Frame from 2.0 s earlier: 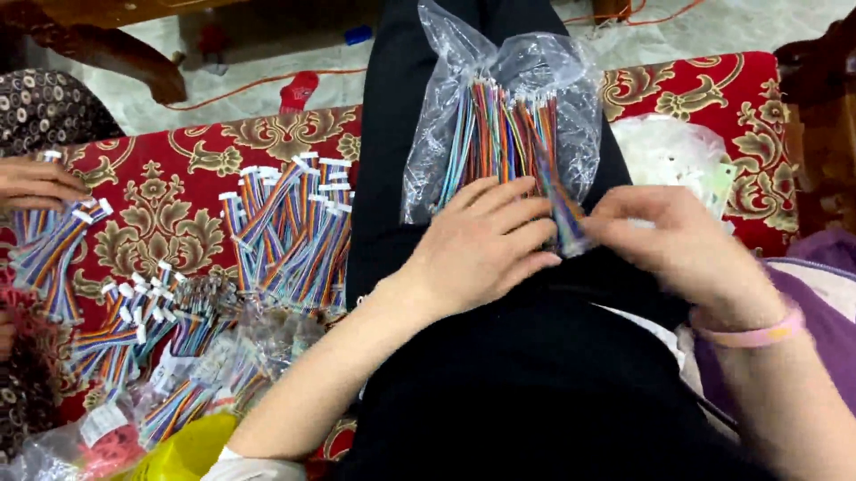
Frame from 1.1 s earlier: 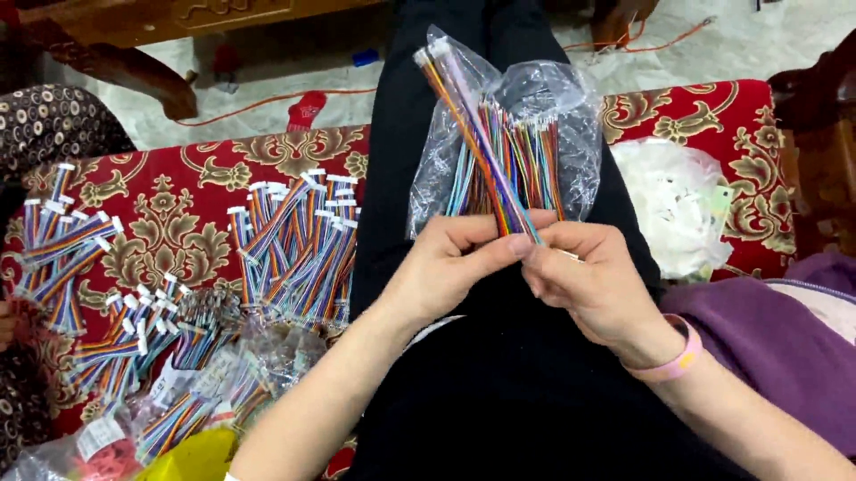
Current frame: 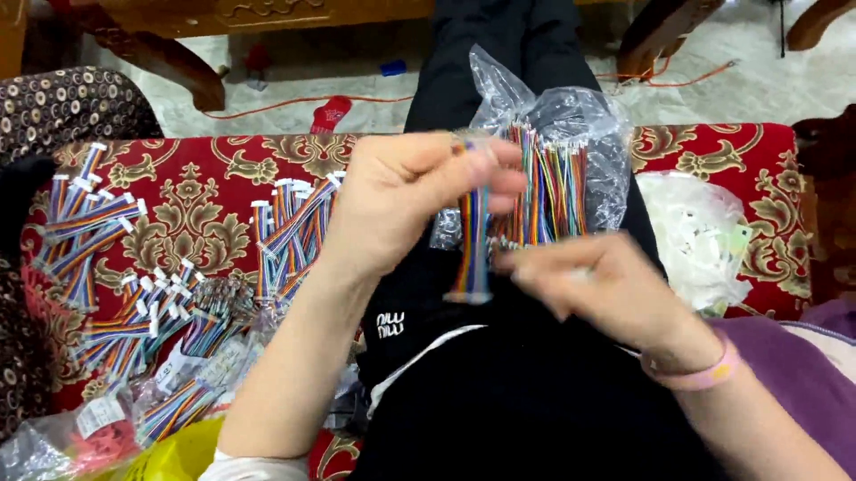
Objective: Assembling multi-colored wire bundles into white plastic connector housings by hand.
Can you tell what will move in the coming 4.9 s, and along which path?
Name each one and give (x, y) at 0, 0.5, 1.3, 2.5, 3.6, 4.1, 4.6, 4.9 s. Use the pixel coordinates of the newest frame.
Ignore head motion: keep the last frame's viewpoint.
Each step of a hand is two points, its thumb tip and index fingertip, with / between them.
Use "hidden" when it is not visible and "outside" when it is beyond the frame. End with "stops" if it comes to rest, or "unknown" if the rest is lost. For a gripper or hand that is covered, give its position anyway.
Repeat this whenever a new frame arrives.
multi-colored wire bundle: (472, 224) (485, 268) (489, 273) (452, 289) (449, 295) (458, 283) (482, 301) (514, 302)
handful of white connector housings: (578, 274) (584, 276) (595, 280) (558, 252) (559, 305) (572, 303) (574, 288) (569, 263)
white connector housing: hidden hidden hidden hidden hidden hidden (534, 248) (550, 223)
left hand: (491, 161)/(513, 166) (542, 231)/(548, 241) (537, 238)/(549, 237) (501, 256)/(512, 257) (497, 269)/(508, 268) (506, 284)/(515, 276) (520, 298)/(534, 298) (565, 303)/(563, 315)
right hand: (520, 277)/(504, 275) (558, 180)/(580, 247) (549, 198)/(582, 237) (553, 230)/(512, 203) (515, 270)/(493, 256) (524, 270)/(511, 251) (544, 248)/(531, 252) (557, 221)/(542, 222)

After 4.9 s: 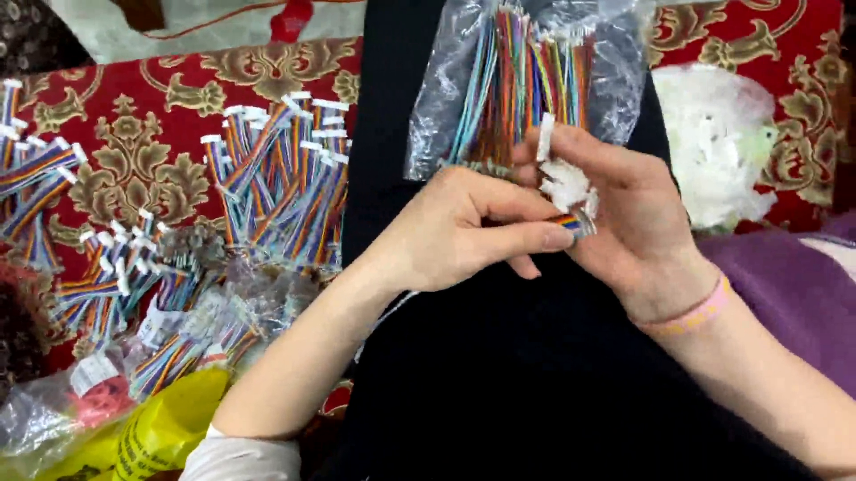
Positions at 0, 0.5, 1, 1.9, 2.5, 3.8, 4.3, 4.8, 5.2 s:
multi-colored wire bundle: (502, 240) (438, 240) (417, 226) (424, 219) (438, 210) (446, 197) (467, 199) (418, 219) (434, 175)
handful of white connector housings: (568, 187) (600, 221) (594, 204) (583, 189) (601, 181) (579, 184) (578, 189) (578, 194) (577, 198)
white connector housing: (546, 138) (530, 190) (521, 196) (515, 205) (531, 187) (520, 179) (513, 179) (484, 174) (505, 144)
left hand: (563, 240)/(561, 253) (509, 226)/(511, 237) (493, 220)/(489, 233) (497, 226)/(484, 236) (494, 209)/(499, 224) (499, 203)/(478, 206) (494, 208)/(471, 222) (453, 206)/(462, 210) (458, 171)/(467, 180)
right hand: (554, 134)/(536, 137) (543, 185)/(530, 181) (537, 202)/(516, 186) (525, 207)/(510, 193) (533, 191)/(527, 174) (524, 178)/(514, 168) (515, 184)/(504, 176) unknown

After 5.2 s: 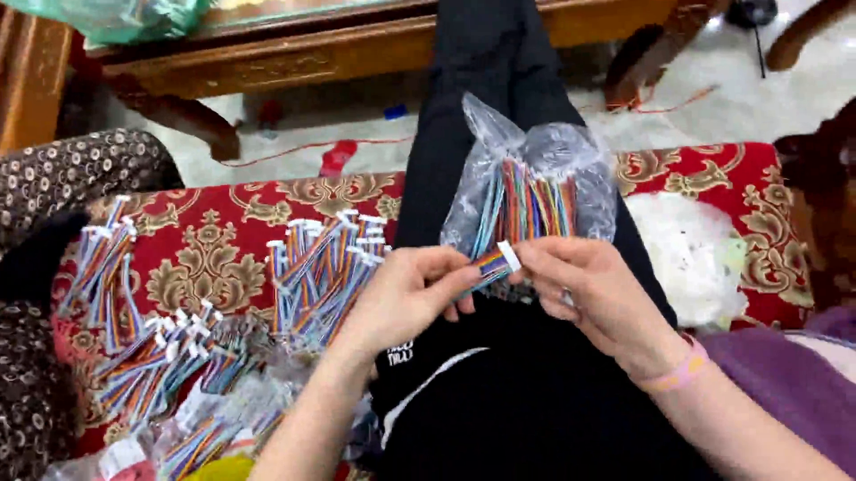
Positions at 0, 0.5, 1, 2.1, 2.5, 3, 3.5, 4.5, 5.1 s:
multi-colored wire bundle: (457, 278) (333, 269) hidden hidden hidden hidden hidden hidden hidden
multi-colored wire bundle: hidden (580, 256) (570, 250) (522, 238) (498, 229) (485, 227) (484, 239) (487, 312) (488, 316)
handful of white connector housings: (567, 297) hidden hidden (586, 342) (575, 304) (571, 302) (568, 314) hidden hidden
white connector housing: (510, 257) (351, 225) hidden hidden hidden hidden hidden hidden hidden
left hand: (476, 275)/(482, 281) (354, 255)/(344, 236) (552, 306)/(554, 284) (533, 264)/(513, 294) (546, 292)/(553, 277) (538, 281)/(540, 269) (495, 233)/(512, 232) (537, 272)/(540, 282) (538, 277)/(546, 287)
right hand: (524, 253)/(508, 258) (604, 257)/(607, 279) (588, 293)/(591, 312) (552, 297)/(559, 357) (530, 305)/(527, 316) (526, 305)/(526, 317) (520, 311)/(518, 322) (531, 235)/(515, 247) (535, 239)/(527, 264)

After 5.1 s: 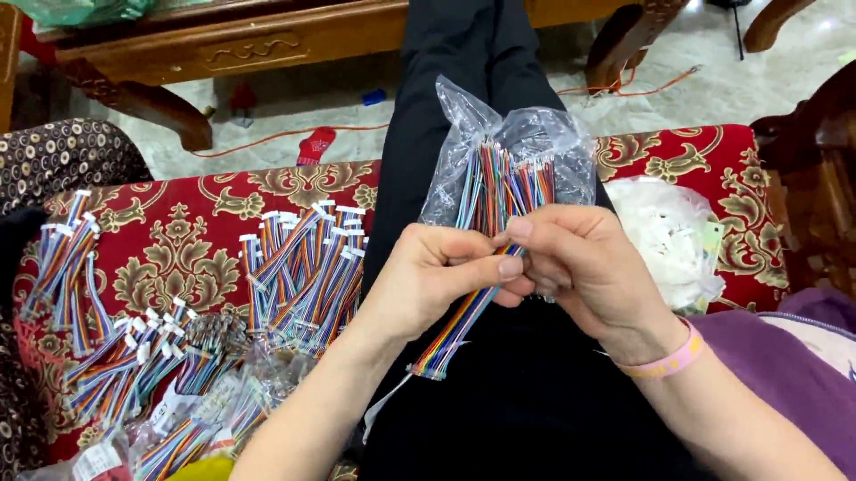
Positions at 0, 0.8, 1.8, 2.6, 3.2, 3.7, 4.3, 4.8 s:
multi-colored wire bundle: (468, 307) (466, 301) (468, 297) (449, 249) hidden hidden (471, 252) (453, 263)
handful of white connector housings: hidden hidden (561, 277) (782, 144) outside (723, 136) (517, 225) hidden
left hand: (518, 266)/(526, 275) (509, 253)/(520, 264) (501, 241)/(515, 254) (502, 215)/(526, 221) (619, 182)/(624, 187) unknown
right hand: (515, 225)/(507, 252) (522, 214)/(516, 245) (536, 205)/(535, 242) (785, 68)/(761, 53) outside outside (471, 194)/(454, 198) (468, 231)/(459, 226)

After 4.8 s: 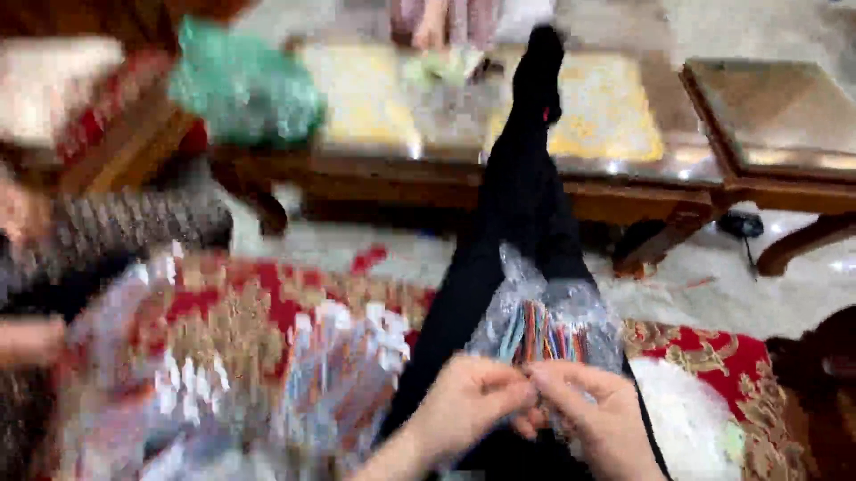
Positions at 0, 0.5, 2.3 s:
multi-colored wire bundle: (524, 401) (486, 415) (505, 401)
left hand: (534, 390)/(538, 409) (520, 383)/(527, 402) (518, 399)/(524, 412)
right hand: (539, 375)/(529, 369) (785, 325)/(786, 341) outside

